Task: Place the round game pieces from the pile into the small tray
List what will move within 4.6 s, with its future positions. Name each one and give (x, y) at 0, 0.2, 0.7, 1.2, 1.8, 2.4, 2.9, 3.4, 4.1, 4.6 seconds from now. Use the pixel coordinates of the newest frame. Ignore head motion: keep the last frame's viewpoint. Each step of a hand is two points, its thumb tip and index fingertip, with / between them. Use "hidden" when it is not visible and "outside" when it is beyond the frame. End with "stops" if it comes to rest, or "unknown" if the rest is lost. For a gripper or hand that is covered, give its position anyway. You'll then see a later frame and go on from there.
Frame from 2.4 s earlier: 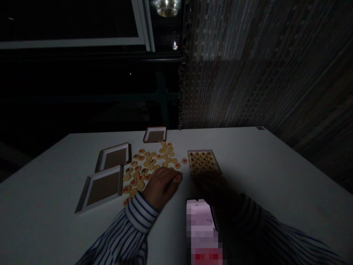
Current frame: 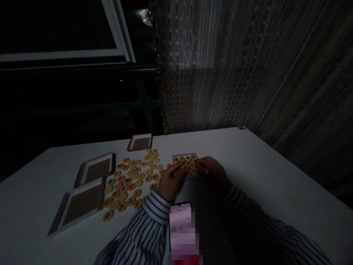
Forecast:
left hand: (187, 169)/(186, 162) (187, 169)/(189, 164) (188, 170)/(189, 165) (189, 170)/(190, 167) (179, 171)/(181, 168) (184, 177)/(180, 165) stops
right hand: (197, 164)/(195, 165) (196, 161)/(193, 162) (192, 172)/(190, 172) unknown

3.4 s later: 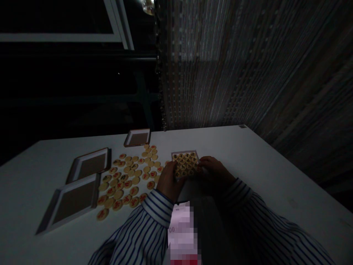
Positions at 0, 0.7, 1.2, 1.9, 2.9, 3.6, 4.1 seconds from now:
left hand: (183, 177)/(179, 163) (183, 177)/(180, 163) (184, 177)/(180, 164) (184, 176)/(180, 164) (182, 173)/(179, 163) (146, 173)/(145, 173) (143, 195)/(143, 188)
right hand: (199, 172)/(197, 166) (199, 172)/(197, 167) (199, 172)/(198, 168) (200, 171)/(198, 168) (203, 165)/(202, 164) (206, 163)/(205, 166) (194, 167)/(192, 170)

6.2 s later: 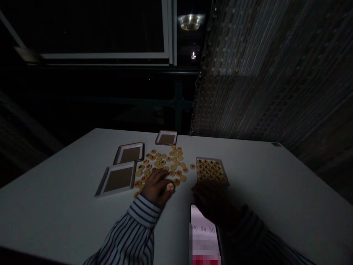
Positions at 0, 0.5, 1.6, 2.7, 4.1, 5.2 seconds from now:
round wooden game piece with red character: (170, 187) (172, 183) (185, 175) (204, 166) (203, 174) (206, 171)
left hand: (170, 191)/(171, 181) (171, 188)/(174, 178) (185, 179)/(187, 169) (205, 169)/(205, 161) (205, 176)/(202, 169) (207, 175)/(206, 171)
right hand: (197, 195)/(192, 192) (201, 190)/(198, 188) (216, 177)/(213, 176) (222, 173)/(219, 174) (221, 175)/(218, 176) (217, 177)/(215, 180)

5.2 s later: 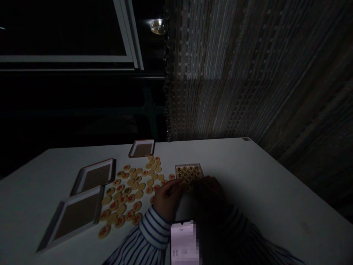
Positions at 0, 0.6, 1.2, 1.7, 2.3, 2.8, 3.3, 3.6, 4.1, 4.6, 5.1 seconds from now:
right hand: (195, 186)/(194, 188) (190, 191)/(188, 186) (192, 190)/(189, 184) (195, 181)/(195, 182) (196, 184)/(197, 179) stops

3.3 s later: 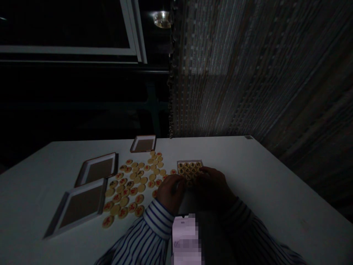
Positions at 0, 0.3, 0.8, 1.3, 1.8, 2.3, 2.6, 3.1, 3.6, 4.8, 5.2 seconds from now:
left hand: (182, 182)/(184, 179) (182, 182)/(184, 179) (182, 182)/(185, 180) (182, 182)/(185, 180) (182, 182)/(185, 179) (177, 177)/(179, 175) (170, 173)/(170, 171) (161, 171)/(160, 168) (153, 190)/(153, 184) (157, 195)/(159, 186) (160, 192)/(158, 184)
right hand: (198, 182)/(198, 176) (197, 181)/(197, 175) (197, 182)/(197, 177) (197, 182)/(198, 178) (197, 182)/(197, 177) (203, 175)/(201, 171) (210, 171)/(206, 167) (208, 171)/(203, 168) (198, 179)/(196, 182) (195, 184)/(194, 186) (195, 182)/(194, 185)

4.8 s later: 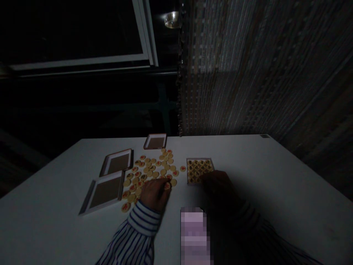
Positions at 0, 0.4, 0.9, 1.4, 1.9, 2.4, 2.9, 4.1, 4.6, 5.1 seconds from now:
round wooden game piece with red character: (168, 185) (169, 183) (179, 172) (186, 171) (188, 170) (191, 172) (194, 174) hidden hidden hidden
left hand: (168, 188)/(169, 180) (170, 185)/(169, 178) (182, 174)/(180, 167) (190, 173)/(188, 168) (190, 171)/(191, 169) (189, 170)/(191, 168) (192, 171)/(193, 171) (187, 169)/(187, 172) stops
right hand: (204, 180)/(202, 182) (204, 179)/(203, 181) (206, 176)/(204, 179) (206, 175)/(207, 180) (199, 172)/(199, 174) (193, 174)/(191, 171) (194, 177)/(194, 172) (200, 176)/(200, 173) stops

